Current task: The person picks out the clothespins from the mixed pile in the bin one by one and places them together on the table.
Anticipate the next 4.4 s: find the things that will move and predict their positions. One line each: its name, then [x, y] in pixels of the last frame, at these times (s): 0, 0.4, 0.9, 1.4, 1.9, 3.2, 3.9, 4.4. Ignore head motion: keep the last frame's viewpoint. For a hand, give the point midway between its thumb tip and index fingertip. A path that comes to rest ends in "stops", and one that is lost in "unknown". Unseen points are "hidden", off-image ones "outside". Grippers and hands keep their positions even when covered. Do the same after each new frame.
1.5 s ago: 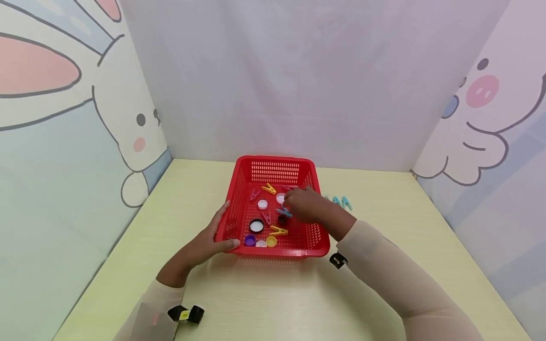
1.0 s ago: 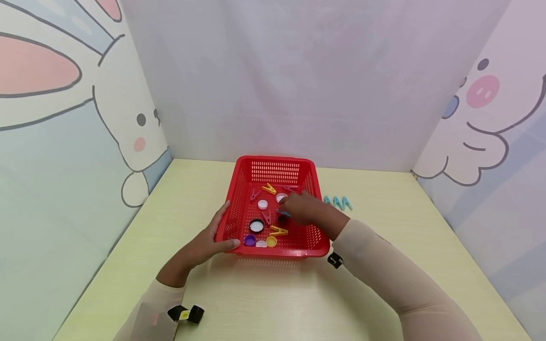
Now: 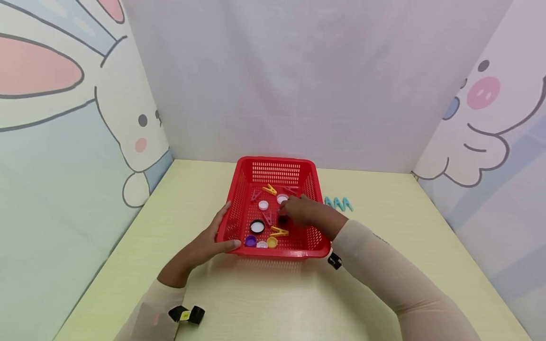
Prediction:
light blue clothespin: hidden hidden hidden [286, 204] [288, 206] [290, 201] [288, 196] [292, 187]
right hand: [285, 228] [283, 226] [280, 218] [281, 211] [286, 212] [296, 212] [291, 206] [295, 197]

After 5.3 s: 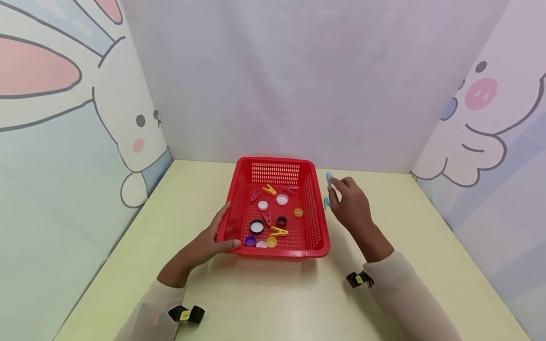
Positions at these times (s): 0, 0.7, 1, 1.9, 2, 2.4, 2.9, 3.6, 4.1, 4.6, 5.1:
light blue clothespin: [329, 179] [333, 203] [333, 207] [332, 215] stops
right hand: [332, 185] [334, 206] [333, 212] [330, 219] [330, 219] [329, 222] [330, 223] [331, 221] [336, 215] [334, 209] [329, 200]

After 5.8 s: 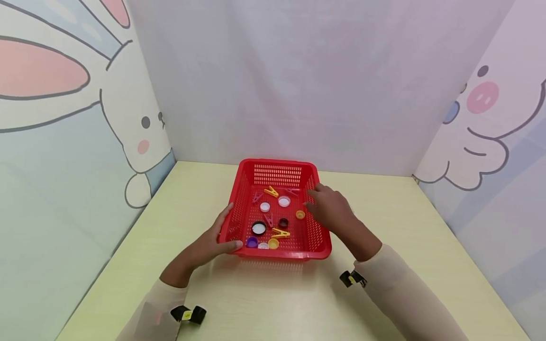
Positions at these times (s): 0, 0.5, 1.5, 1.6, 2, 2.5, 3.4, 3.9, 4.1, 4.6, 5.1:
yellow clothespin: [281, 233] [281, 233] [281, 233] [281, 233] [281, 233] [278, 233] [285, 230] [292, 225] [293, 227] [293, 223] [292, 222]
right hand: [307, 205] [289, 218] [279, 245] [279, 245] [280, 247] [279, 243] [281, 237] [288, 236] [290, 236] [293, 232] [295, 230]

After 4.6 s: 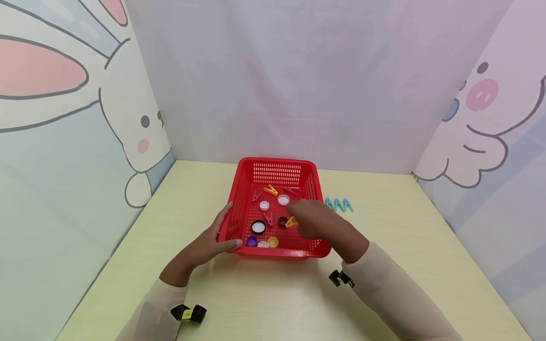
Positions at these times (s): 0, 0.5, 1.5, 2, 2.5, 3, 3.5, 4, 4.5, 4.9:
yellow clothespin: [292, 222] [291, 221] [304, 195] [329, 187] [343, 201] [345, 211] [343, 215] stops
right hand: [292, 230] [295, 229] [307, 205] [332, 194] [345, 208] [345, 219] [344, 224] stops

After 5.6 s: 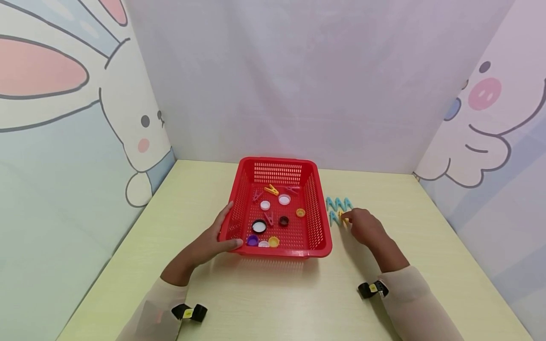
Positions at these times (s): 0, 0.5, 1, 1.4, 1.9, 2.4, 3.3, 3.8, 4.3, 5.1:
right hand: [350, 226] [353, 217] [344, 206] [331, 194] [310, 169] [284, 157] [265, 196] unknown

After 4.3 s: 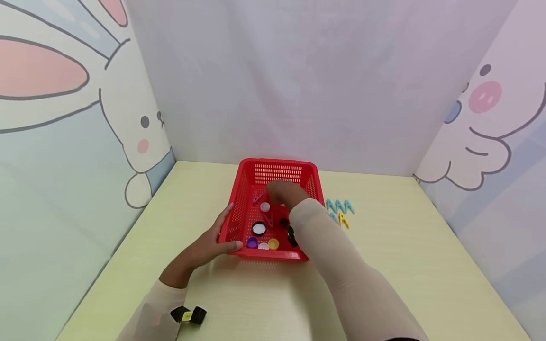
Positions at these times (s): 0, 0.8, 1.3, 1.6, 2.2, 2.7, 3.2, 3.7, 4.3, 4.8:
yellow clothespin: hidden hidden hidden [288, 189] [293, 184] [297, 188] [305, 190] [332, 191] [353, 203] [356, 212]
right hand: [267, 203] [268, 184] unknown

